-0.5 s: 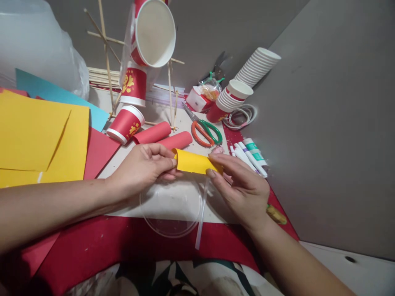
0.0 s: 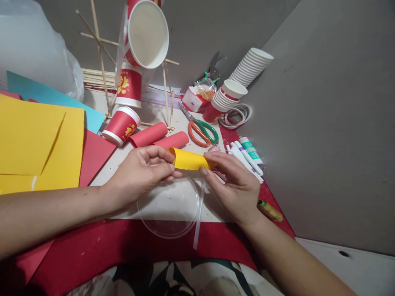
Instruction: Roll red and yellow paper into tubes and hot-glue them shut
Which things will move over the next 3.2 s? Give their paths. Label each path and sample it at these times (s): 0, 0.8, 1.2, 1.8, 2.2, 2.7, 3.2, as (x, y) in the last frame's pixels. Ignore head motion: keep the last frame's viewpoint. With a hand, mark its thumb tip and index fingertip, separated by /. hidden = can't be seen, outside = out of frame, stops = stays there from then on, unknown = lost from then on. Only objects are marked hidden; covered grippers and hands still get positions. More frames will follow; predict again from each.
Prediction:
left hand: (180, 166)/(174, 163) (172, 151)/(168, 152) (173, 152)/(168, 152) (178, 152)/(173, 159) (197, 173)/(188, 178) (188, 167)/(184, 169) (194, 178)/(190, 178)
right hand: (203, 169)/(202, 158) (239, 159)/(230, 153) (230, 159)/(226, 182) (215, 164)/(221, 179) (208, 174)/(212, 188) (222, 172)/(207, 179) (198, 182)/(188, 177)

